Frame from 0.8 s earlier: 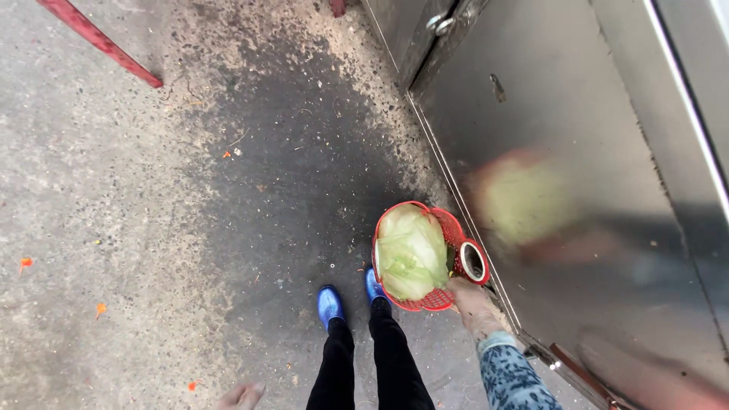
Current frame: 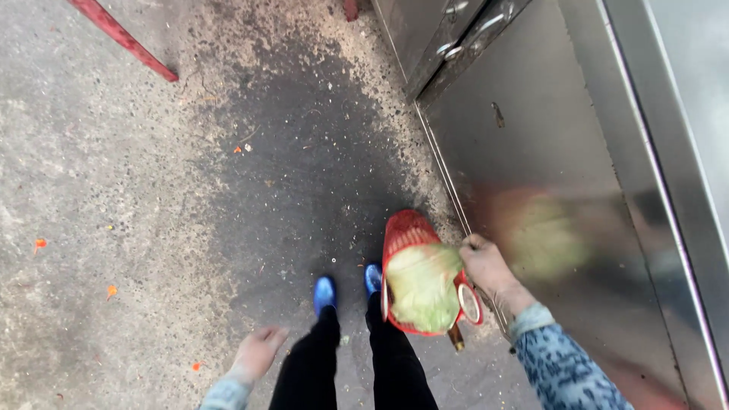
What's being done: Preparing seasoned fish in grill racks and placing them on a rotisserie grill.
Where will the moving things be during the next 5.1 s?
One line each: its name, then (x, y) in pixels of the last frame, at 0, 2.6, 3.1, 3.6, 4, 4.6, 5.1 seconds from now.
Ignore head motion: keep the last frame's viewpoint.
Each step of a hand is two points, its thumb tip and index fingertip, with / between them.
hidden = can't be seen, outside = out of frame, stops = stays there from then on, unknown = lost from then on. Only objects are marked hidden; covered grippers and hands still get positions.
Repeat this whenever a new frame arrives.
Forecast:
red plastic basket: (424, 273) hidden (451, 301) stops
filled pale yellow-green plastic bag: (423, 287) outside stops
bundle of thin metal wires: hidden hidden hidden hidden hidden (457, 311) (489, 341)

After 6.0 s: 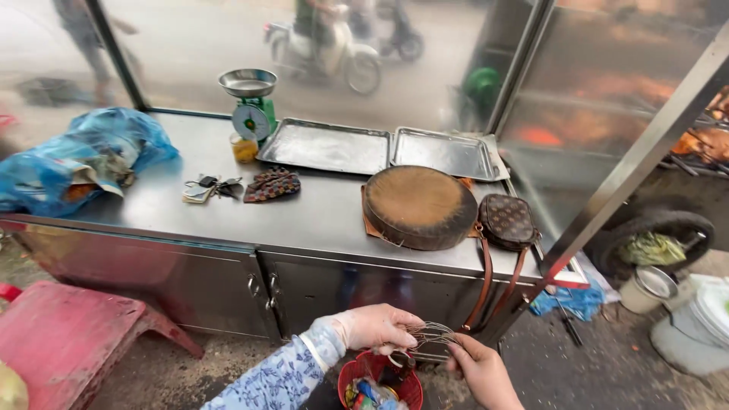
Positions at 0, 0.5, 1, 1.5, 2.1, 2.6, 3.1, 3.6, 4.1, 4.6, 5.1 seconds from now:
bundle of thin metal wires: (431, 334) (373, 316) (334, 304) (278, 277) (294, 316) (269, 304) (244, 307) (233, 300) (229, 290) (286, 295) (308, 315)
left hand: (412, 339)/(428, 331) (347, 332)/(359, 319) (301, 341)/(308, 328) (239, 291)/(253, 291) (282, 296)/(278, 288) (240, 282)/(244, 282) (176, 290)/(190, 294) (166, 271)/(179, 279) (168, 267)/(177, 274) (244, 268)/(250, 265) (288, 281)/(292, 269)
right hand: (452, 347)/(448, 337) (409, 326)/(406, 327) (361, 281)/(359, 280) (329, 290)/(322, 283) (307, 307)/(303, 293) (300, 305)/(298, 302) (278, 325)/(270, 335) (277, 329)/(278, 350) (305, 315)/(294, 314) (307, 292)/(303, 282) (318, 299)/(317, 296)

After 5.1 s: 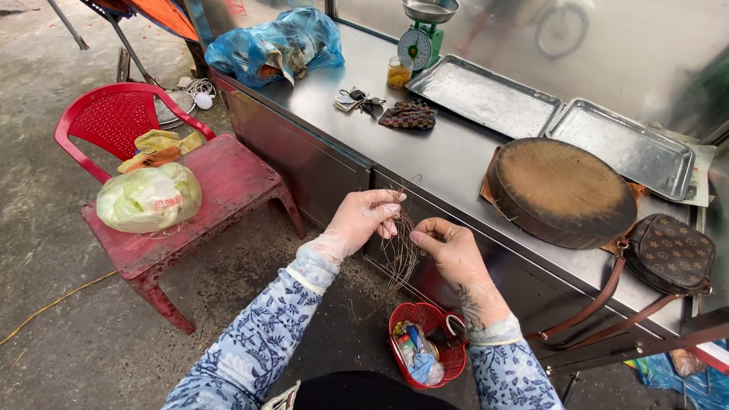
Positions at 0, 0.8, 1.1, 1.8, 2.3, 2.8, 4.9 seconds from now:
bundle of thin metal wires: (399, 245) (412, 251) (418, 251) (480, 286) outside outside outside
left hand: (394, 206)/(402, 198) (415, 222)/(416, 223) (417, 205)/(422, 222) (484, 237)/(495, 246) outside outside outside
right hand: (413, 235)/(414, 233) (428, 238)/(429, 237) (433, 231)/(427, 234) (553, 278)/(544, 274) outside unknown

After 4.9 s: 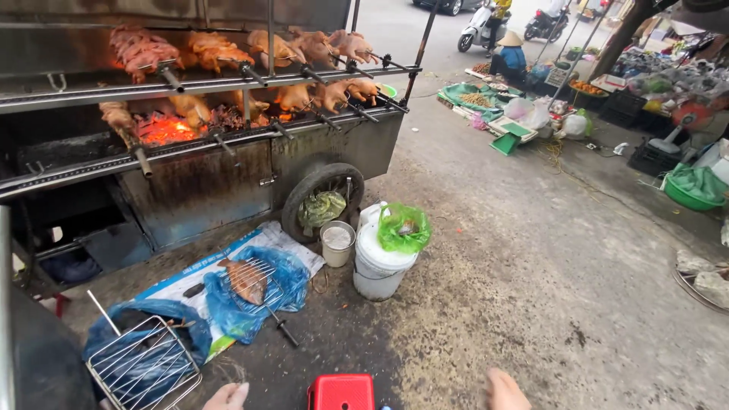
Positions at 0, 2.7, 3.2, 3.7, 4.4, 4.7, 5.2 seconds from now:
right hand: (488, 370)/(485, 367) (341, 216)/(344, 219) unknown

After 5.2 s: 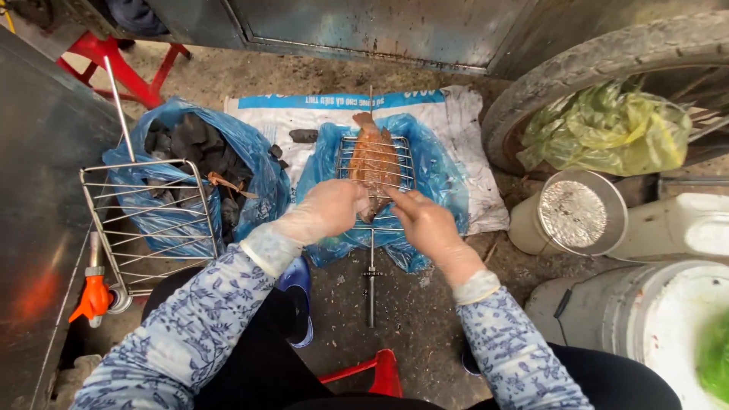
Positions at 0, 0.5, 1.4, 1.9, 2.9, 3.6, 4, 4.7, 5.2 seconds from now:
single thin metal wire: (378, 191) (371, 223) hidden hidden hidden hidden hidden hidden hidden
wire grill rack with spit handle: (374, 182) (379, 183) (361, 183) (366, 184) (363, 185) (361, 187) (358, 186) stops
seasoned whole fish: (374, 167) (374, 167) (367, 161) (372, 162) (370, 167) (366, 171) (364, 172) stops
left hand: (365, 206)/(365, 207) (358, 221)/(354, 216) (337, 246)/(334, 238) (347, 241)/(339, 232) (350, 242)/(349, 233) (359, 238)/(358, 243) (358, 238)/(358, 242) (355, 235)/(355, 243) (352, 234)/(350, 239)
right hand: (398, 212)/(390, 198) (390, 241)/(382, 232) (374, 247)/(370, 249) (367, 251)/(364, 254) (364, 246)/(361, 249) (363, 255)/(358, 254) (361, 254)/(355, 255) (359, 253)/(353, 254) (365, 255)/(363, 257)

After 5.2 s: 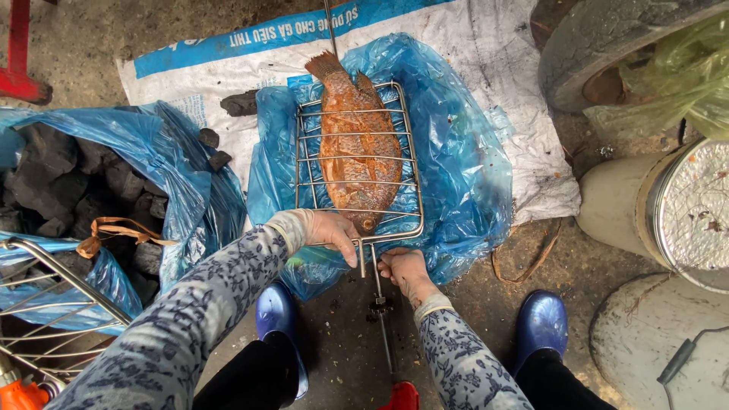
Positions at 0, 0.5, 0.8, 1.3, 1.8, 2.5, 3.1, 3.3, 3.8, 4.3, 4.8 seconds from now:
wire grill rack with spit handle: (358, 164) (358, 164) (356, 159) (362, 158) (374, 165) (367, 167) (367, 168) (370, 165) (384, 156) (380, 163) (376, 166)
seasoned whole fish: (359, 150) (360, 149) (359, 145) (371, 150) (371, 150) (371, 150) (371, 150) (371, 150) (380, 143) (376, 147) (374, 150)
left hand: (352, 263)/(357, 250) (350, 230)/(348, 228) (350, 227)/(342, 229) (347, 230)/(341, 235) (356, 208)/(347, 218) (349, 200)/(342, 213) (359, 212)/(356, 227) (355, 219)/(350, 225) (358, 229)/(365, 222) (368, 225)/(376, 221) (368, 229)/(371, 228)
right hand: (384, 254)/(382, 257) (379, 250)/(379, 252) (378, 244)/(375, 248) (393, 255)/(392, 263) (397, 248)/(390, 250) (388, 259)/(386, 252) (398, 244)/(398, 242) (394, 248)/(396, 244) (398, 239)/(399, 238) (401, 253)/(405, 251) (399, 259)/(403, 258)

